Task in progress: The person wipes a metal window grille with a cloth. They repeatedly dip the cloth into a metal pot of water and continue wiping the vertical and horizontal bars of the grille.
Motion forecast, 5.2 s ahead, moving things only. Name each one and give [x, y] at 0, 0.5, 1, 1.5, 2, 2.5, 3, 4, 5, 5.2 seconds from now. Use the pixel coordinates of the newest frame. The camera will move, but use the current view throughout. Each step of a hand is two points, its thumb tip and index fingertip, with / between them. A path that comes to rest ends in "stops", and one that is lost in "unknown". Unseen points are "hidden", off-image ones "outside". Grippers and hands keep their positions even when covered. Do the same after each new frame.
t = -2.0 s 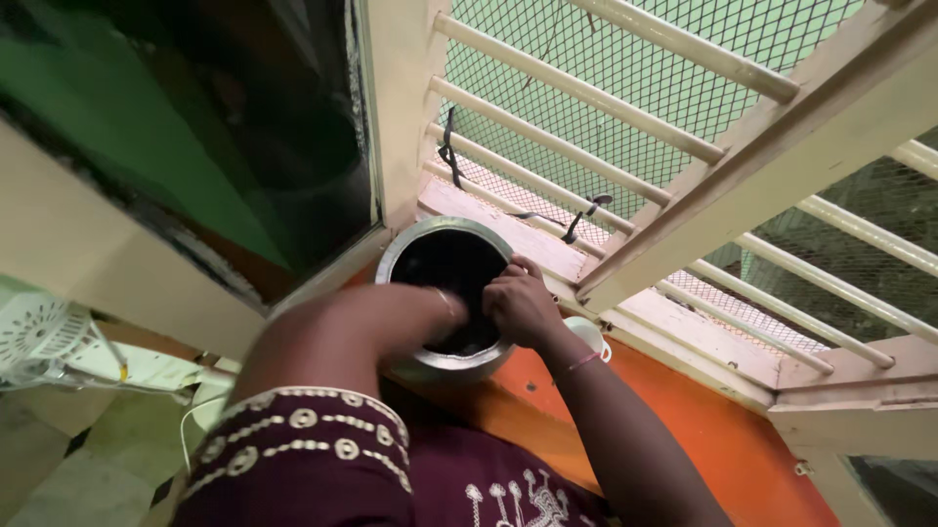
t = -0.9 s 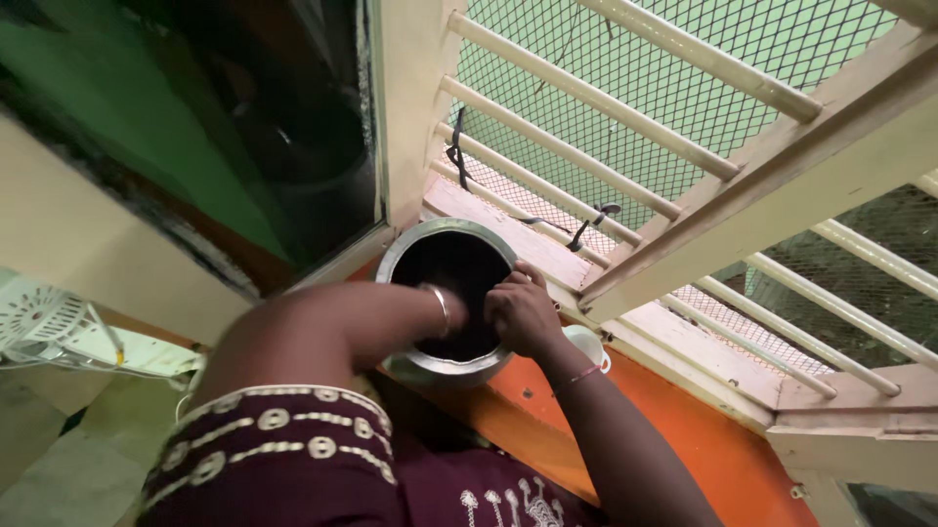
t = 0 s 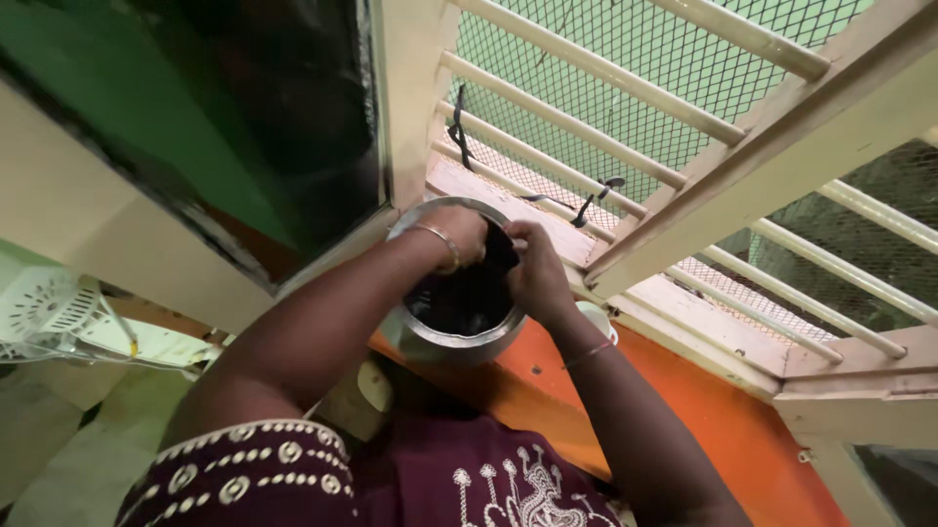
pale pink cleaning cloth: hidden [482, 264] [495, 261] [480, 265] [465, 292] [484, 262] [487, 270] [493, 287] [519, 245] [524, 245]
left hand: [477, 253]/[471, 247] [479, 234]/[480, 234] [475, 215]/[516, 233] [485, 234]/[499, 260] [485, 299]/[480, 292] [475, 260]/[472, 255] [493, 301]/[489, 293] [504, 260]/[497, 251] [519, 245]/[505, 241] [523, 229]/[513, 224]
right hand: [516, 268]/[510, 229] [486, 282]/[494, 258] [515, 233]/[527, 224] [491, 301]/[492, 302] [475, 277]/[463, 235] [479, 287]/[478, 230] [489, 274]/[466, 236] [476, 284]/[478, 278] [491, 274]/[479, 247] [504, 267]/[496, 242]

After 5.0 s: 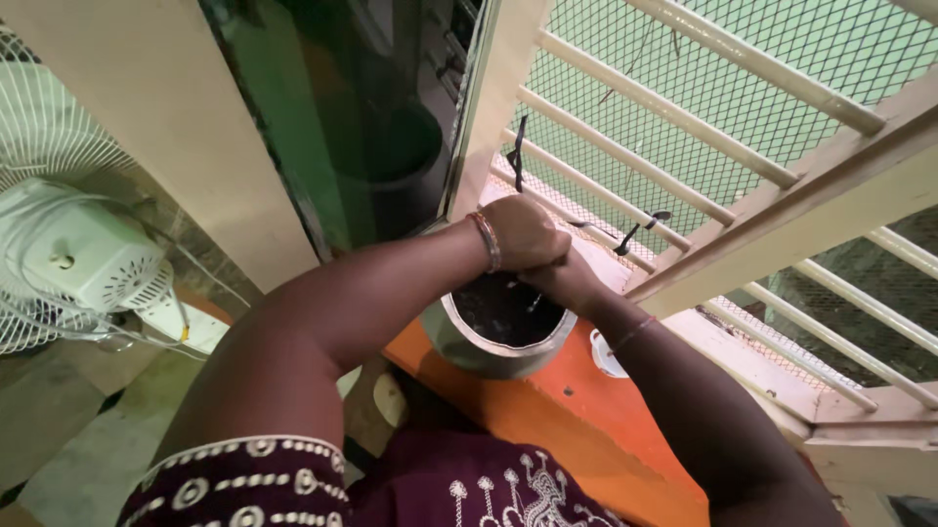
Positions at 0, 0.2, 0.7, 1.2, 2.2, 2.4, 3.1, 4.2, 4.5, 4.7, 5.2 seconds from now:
pale pink cleaning cloth: [554, 249] [559, 249] [536, 258] [554, 246] outside outside hidden hidden hidden hidden hidden
left hand: [554, 249]/[541, 244] [560, 234]/[551, 228] [522, 255]/[529, 238] [556, 243]/[549, 233] outside outside unknown
right hand: [523, 273]/[515, 247] [537, 268]/[532, 244] [536, 290]/[530, 242] [600, 262]/[584, 247] outside unknown

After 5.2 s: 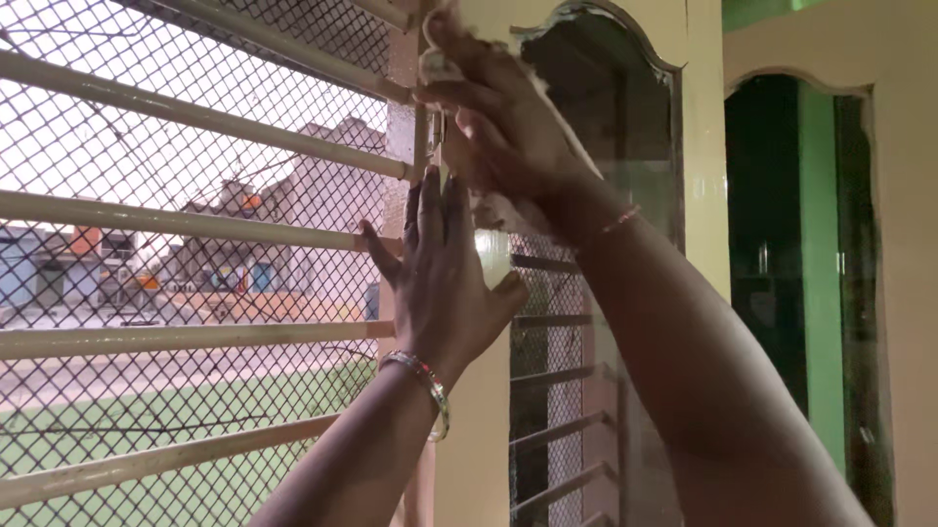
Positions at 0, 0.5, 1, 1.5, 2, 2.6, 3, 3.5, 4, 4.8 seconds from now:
pale pink cleaning cloth: [476, 110] [488, 53] [519, 34] [425, 17] [436, 26] [655, 54] [601, 52] [661, 131] [489, 34] [470, 22]
left hand: [521, 290]/[450, 177] [497, 182]/[407, 55] [487, 162]/[399, 48] [497, 162]/[405, 58] [507, 151]/[427, 56] [508, 176]/[420, 55] [506, 174]/[419, 50] [496, 167]/[417, 65] [494, 176]/[403, 80] [496, 202]/[441, 182]
right hand: [475, 107]/[439, 98] [416, 53]/outside outside [442, 9]/outside [426, 12]/outside [636, 33]/[648, 14] [587, 30]/outside [645, 62]/[678, 34] [468, 46]/[470, 6] [449, 16]/[479, 13]

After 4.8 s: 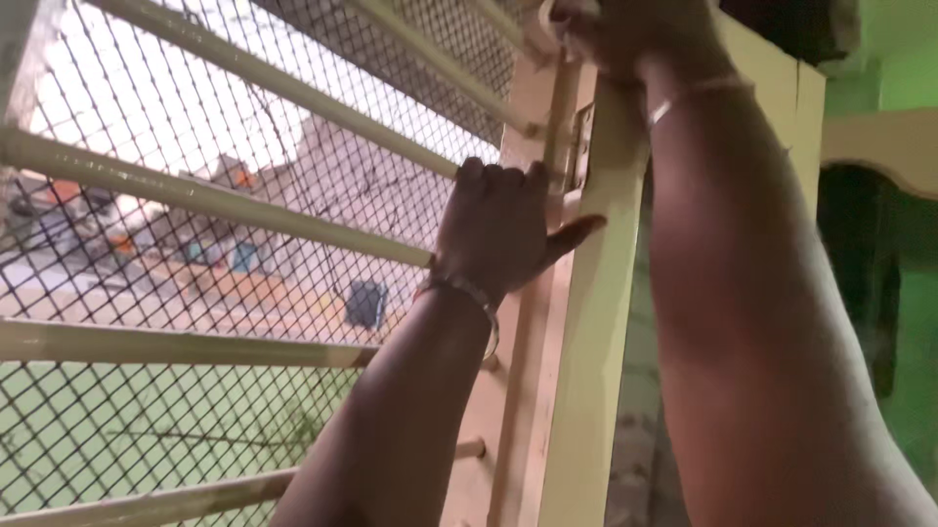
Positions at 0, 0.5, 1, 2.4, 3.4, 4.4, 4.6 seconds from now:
pale pink cleaning cloth: [579, 32] [594, 173] [604, 183] [580, 322] [626, 124] [617, 99] [606, 115]
left hand: [592, 225]/[524, 195] [582, 240]/[517, 203] [591, 229]/[546, 124] [592, 234]/[561, 179] [610, 172]/[598, 109] [600, 198]/[609, 107] [609, 168]/[606, 80]
right hand: [562, 22]/[586, 24] [546, 113]/[544, 80] [581, 118]/[543, 119] [526, 301]/[515, 223] [648, 106]/[652, 66] [615, 116]/[628, 99] [572, 157]/[602, 92]

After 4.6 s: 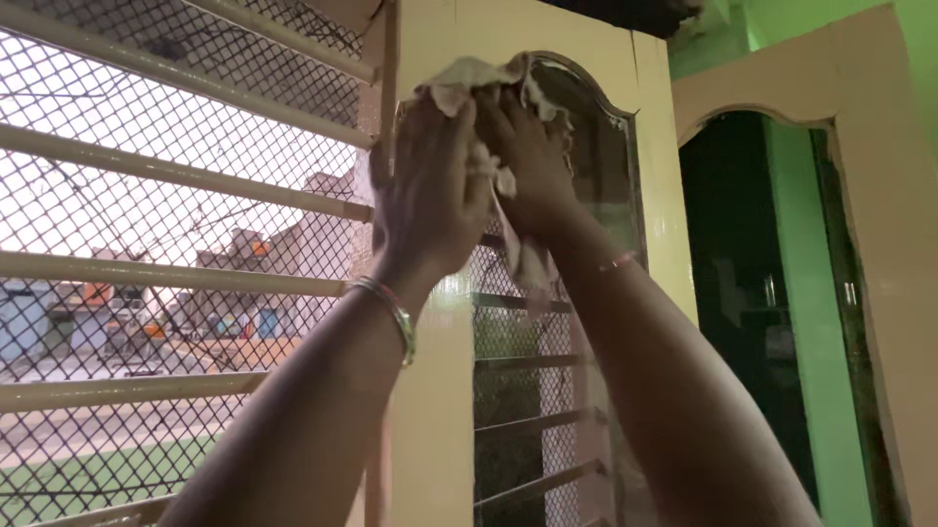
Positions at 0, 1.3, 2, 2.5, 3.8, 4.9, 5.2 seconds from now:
pale pink cleaning cloth: [491, 117] [565, 116] [519, 97] [458, 178] [474, 164] [524, 440] [543, 282]
left hand: [484, 167]/[465, 90] [473, 181]/[458, 126] [458, 167]/[445, 104] [453, 161]/[432, 136] [428, 190]/[423, 182] [523, 291]/[502, 266] [521, 285]/[494, 231]
right hand: [467, 159]/[485, 97] [549, 132]/[597, 105] [471, 134]/[488, 88] [430, 213]/[414, 170] [449, 210]/[449, 192] [500, 428]/[470, 395] [516, 312]/[494, 281]

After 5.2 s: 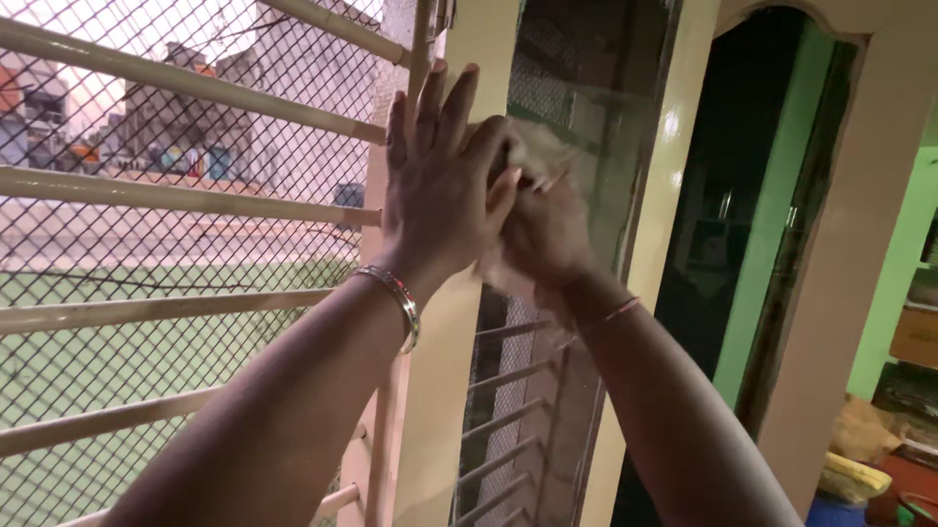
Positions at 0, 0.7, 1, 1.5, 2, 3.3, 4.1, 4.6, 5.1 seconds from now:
pale pink cleaning cloth: [531, 190] [521, 23] [511, 180] [516, 35] outside [609, 322] [543, 178] [502, 182] [492, 185]
left hand: [512, 185]/[496, 124] [470, 173]/[474, 96] [491, 160]/[466, 87] [482, 182]/[484, 105] [474, 192]/[487, 114] [489, 294]/[445, 226] [487, 295]/[453, 233] [464, 262]/[442, 204] [436, 242]/[426, 195]
right hand: [498, 214]/[482, 180] [487, 40]/outside [460, 207]/[475, 126] [502, 58]/outside [505, 12]/outside [591, 308]/[616, 276] [518, 181]/[540, 142] [469, 222]/[474, 179] [469, 196]/[477, 165]

